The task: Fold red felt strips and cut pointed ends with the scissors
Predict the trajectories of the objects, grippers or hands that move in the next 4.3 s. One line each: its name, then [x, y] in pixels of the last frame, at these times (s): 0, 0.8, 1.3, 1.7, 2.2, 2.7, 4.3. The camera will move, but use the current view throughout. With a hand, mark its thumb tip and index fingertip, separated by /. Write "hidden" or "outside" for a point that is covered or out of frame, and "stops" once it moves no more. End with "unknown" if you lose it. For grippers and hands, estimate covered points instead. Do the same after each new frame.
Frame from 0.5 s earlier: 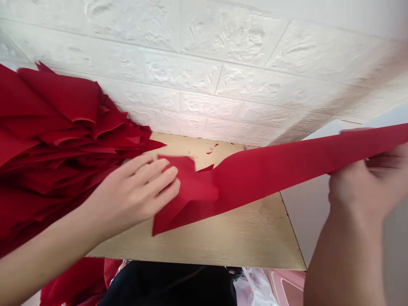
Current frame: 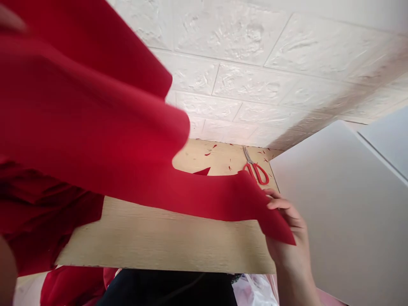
long red felt strip: [121, 144] [201, 198] [211, 206] [202, 208] [195, 196] [195, 203] [173, 199]
right hand: [264, 209]/[269, 209] [267, 206]/[264, 192] [297, 207]/[275, 196] [224, 194]/[235, 186] [258, 190]/[264, 188] [268, 193]/[270, 193] [247, 195]/[254, 192]

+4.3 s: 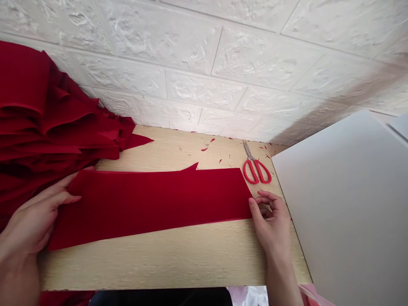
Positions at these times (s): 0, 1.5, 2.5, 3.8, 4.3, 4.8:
long red felt strip: [163, 202] [167, 203] [166, 200] [165, 198] [164, 198] [170, 197]
left hand: [84, 188]/[87, 170] [172, 222]/[183, 191] [176, 219]/[182, 188] [169, 206]/[175, 178] [155, 197]/[160, 173] [156, 197]/[159, 173]
right hand: [249, 196]/[256, 192] [251, 174]/[250, 174] [250, 156]/[244, 160] [244, 193]/[240, 182] [243, 193]/[238, 182] [204, 192]/[204, 173]

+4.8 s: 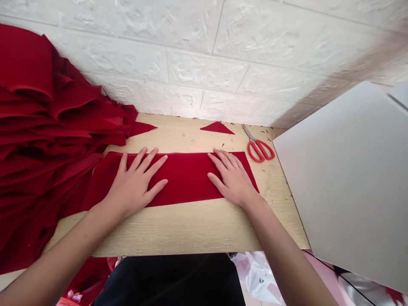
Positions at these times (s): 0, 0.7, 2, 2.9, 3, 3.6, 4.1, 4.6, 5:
long red felt strip: [178, 178] [176, 177] [175, 177] [174, 177] [176, 178] [177, 178] [189, 181] [184, 181] [185, 175]
left hand: [165, 178]/[166, 157] [131, 157]/[134, 149] [186, 188]/[186, 162] [131, 171]/[112, 151] [132, 172]/[112, 150] [129, 173]/[113, 147] [195, 160]/[199, 152] [226, 159]/[223, 154] [232, 154]/[227, 156]
right hand: [211, 173]/[209, 155] [224, 168]/[227, 151] [228, 166]/[232, 150] [232, 165]/[239, 150] [235, 165]/[245, 149] [235, 166]/[246, 151] [235, 165]/[247, 152] [240, 165]/[248, 150] [267, 159]/[259, 170]

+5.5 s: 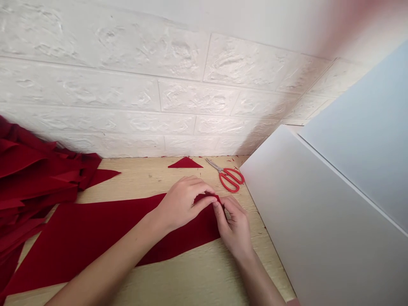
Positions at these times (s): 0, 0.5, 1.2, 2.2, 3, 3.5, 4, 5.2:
long red felt strip: [131, 229] [122, 222] [117, 220] [111, 225] [113, 223] [154, 219] [148, 229] [141, 217]
left hand: [215, 196]/[213, 197] [195, 169]/[195, 172] [184, 161]/[185, 165] [196, 179]/[199, 185] [197, 179]/[197, 188] [175, 184]/[165, 189] unknown
right hand: [215, 201]/[212, 210] [217, 200]/[214, 212] [213, 200]/[210, 202] [199, 181]/[201, 190] [201, 183]/[203, 197] [228, 172]/[224, 185] [223, 179]/[220, 187] [215, 183]/[216, 189]

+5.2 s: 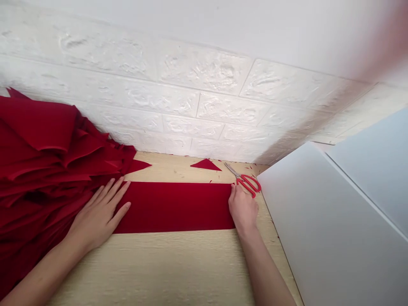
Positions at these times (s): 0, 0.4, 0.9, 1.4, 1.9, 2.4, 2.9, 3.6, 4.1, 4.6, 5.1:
long red felt strip: [167, 207] [165, 206] [168, 205] [167, 205] [166, 206] [168, 206] [170, 202] [169, 200] [172, 199] [177, 200] [175, 203]
left hand: [127, 205]/[127, 182] [110, 198]/[115, 181] [121, 200]/[113, 181] [121, 201]/[113, 181] [115, 209]/[127, 210] [128, 226]/[132, 215] [126, 215]/[125, 217] [114, 220]/[129, 209] [99, 208]/[111, 209] [106, 190]/[104, 195] [106, 203]/[105, 208]
right hand: [233, 187]/[233, 193] [233, 187]/[232, 192] [231, 187]/[232, 191] [231, 186]/[232, 190] [231, 186]/[232, 186] [231, 187]/[230, 186] [217, 193]/[219, 190] [228, 211]/[219, 207] [239, 216]/[231, 212] [243, 202]/[242, 206] [238, 198]/[244, 210]

